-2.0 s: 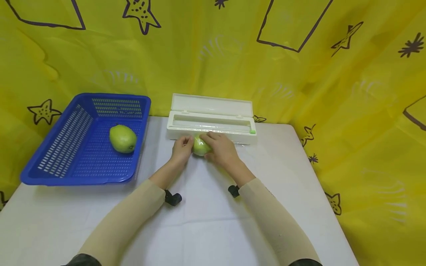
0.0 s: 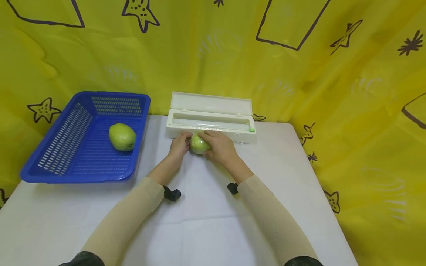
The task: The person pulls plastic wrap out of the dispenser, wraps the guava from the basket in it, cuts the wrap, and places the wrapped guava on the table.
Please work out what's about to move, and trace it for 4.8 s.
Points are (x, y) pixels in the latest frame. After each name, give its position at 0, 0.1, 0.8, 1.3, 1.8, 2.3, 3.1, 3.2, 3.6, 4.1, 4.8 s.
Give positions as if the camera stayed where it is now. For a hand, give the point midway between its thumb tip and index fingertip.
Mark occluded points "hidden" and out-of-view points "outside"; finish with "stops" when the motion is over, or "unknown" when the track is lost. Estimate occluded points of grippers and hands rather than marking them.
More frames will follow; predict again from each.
clear plastic wrap sheet: (200, 140) (200, 140) (205, 139) (210, 140) stops
left hand: (193, 133) (191, 134) (207, 137) (208, 137) (208, 137) (208, 137) (204, 135) (197, 134) (171, 131) (172, 125) (173, 124)
right hand: (204, 144) (205, 144) (212, 141) (223, 147) (224, 145) (224, 149) (252, 139) (256, 136) (258, 129) (256, 130) (254, 130)

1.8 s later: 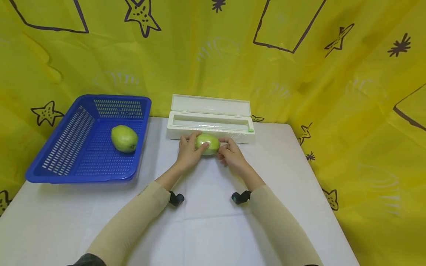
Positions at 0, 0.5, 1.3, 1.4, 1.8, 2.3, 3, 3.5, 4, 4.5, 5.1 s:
small green slide cutter: (251, 131) (251, 131) (251, 131) (251, 131) (251, 131) (250, 131) (248, 129) (247, 130) (242, 130) (238, 129) (237, 129)
left hand: (208, 138) (208, 138) (204, 136) (197, 134) (172, 132) (173, 126) stops
right hand: (224, 145) (223, 149) (250, 139) (254, 136) (257, 130) (254, 130) (252, 131) (252, 131) (246, 131) (242, 130) (240, 130)

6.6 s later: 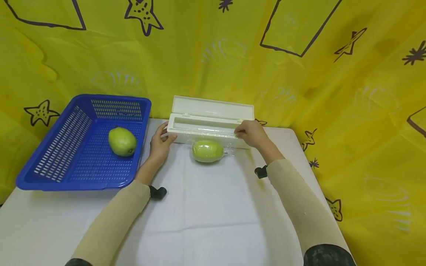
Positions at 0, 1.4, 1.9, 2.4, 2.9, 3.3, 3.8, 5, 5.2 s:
green guava: (208, 151) (208, 151) (208, 151) (208, 151) (210, 159) (213, 165) (214, 169) (208, 164) (206, 164)
clear plastic wrap sheet: (211, 147) (211, 147) (211, 147) (211, 147) (211, 156) (216, 159) (218, 167) (215, 166) (213, 165)
small green slide cutter: (236, 133) (217, 132) (169, 128) stops
left hand: (175, 128) (175, 128) (175, 129) (172, 133) (200, 141) (210, 148) (214, 154) stops
right hand: (239, 134) (218, 133) (172, 127) (195, 130) (228, 143) (228, 143) (230, 144) (222, 163) (218, 163)

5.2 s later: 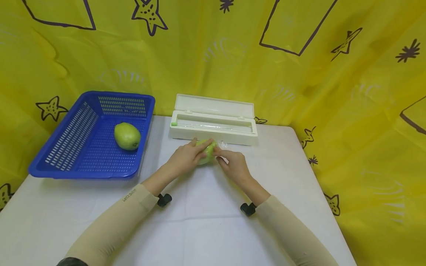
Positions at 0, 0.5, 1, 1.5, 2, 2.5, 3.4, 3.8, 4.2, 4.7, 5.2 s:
left hand: (213, 147) (209, 144) (214, 151) (210, 143) (207, 144) (206, 145) (202, 140) (198, 151) (203, 148) (200, 140) (206, 143)
right hand: (217, 157) (207, 160) (225, 143) (218, 144) (214, 144) (213, 142) (214, 148) (211, 157) stops

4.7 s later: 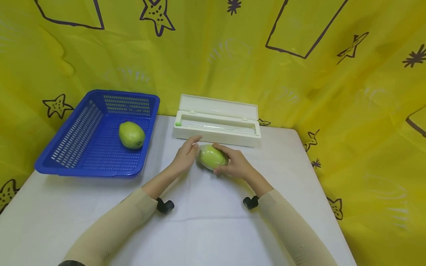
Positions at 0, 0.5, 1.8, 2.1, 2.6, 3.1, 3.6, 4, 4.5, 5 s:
green guava: (212, 157) (214, 157) (210, 161) (209, 163) (206, 170) (207, 160) (207, 163) (208, 165) (207, 166) (214, 162)
clear plastic wrap sheet: (211, 157) (214, 157) (210, 161) (209, 163) (206, 170) (208, 159) (207, 162) (208, 165) (207, 166) (214, 162)
left hand: (204, 140) (210, 144) (212, 148) (212, 148) (205, 155) (206, 155) (208, 152) (211, 151) (211, 153) (206, 152)
right hand: (216, 159) (214, 159) (214, 162) (215, 164) (218, 168) (217, 158) (212, 162) (209, 163) (208, 165) (221, 160)

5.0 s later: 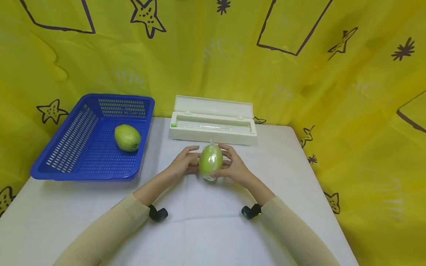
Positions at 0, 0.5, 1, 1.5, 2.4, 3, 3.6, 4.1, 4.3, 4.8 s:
green guava: (210, 162) (233, 154) (260, 154) (269, 154) (267, 154) (272, 157) (272, 157) (268, 157) stops
clear plastic wrap sheet: (210, 162) (233, 155) (259, 156) (268, 156) (266, 156) (272, 158) (272, 158) (271, 161) (271, 161) hidden
left hand: (202, 151) (228, 151) (256, 154) (264, 154) (262, 154) (266, 157) (257, 152) (225, 123) (208, 115) (188, 117)
right hand: (217, 159) (243, 155) (270, 155) (279, 153) (277, 152) (283, 152) (283, 148) (268, 132) (255, 126) (239, 126)

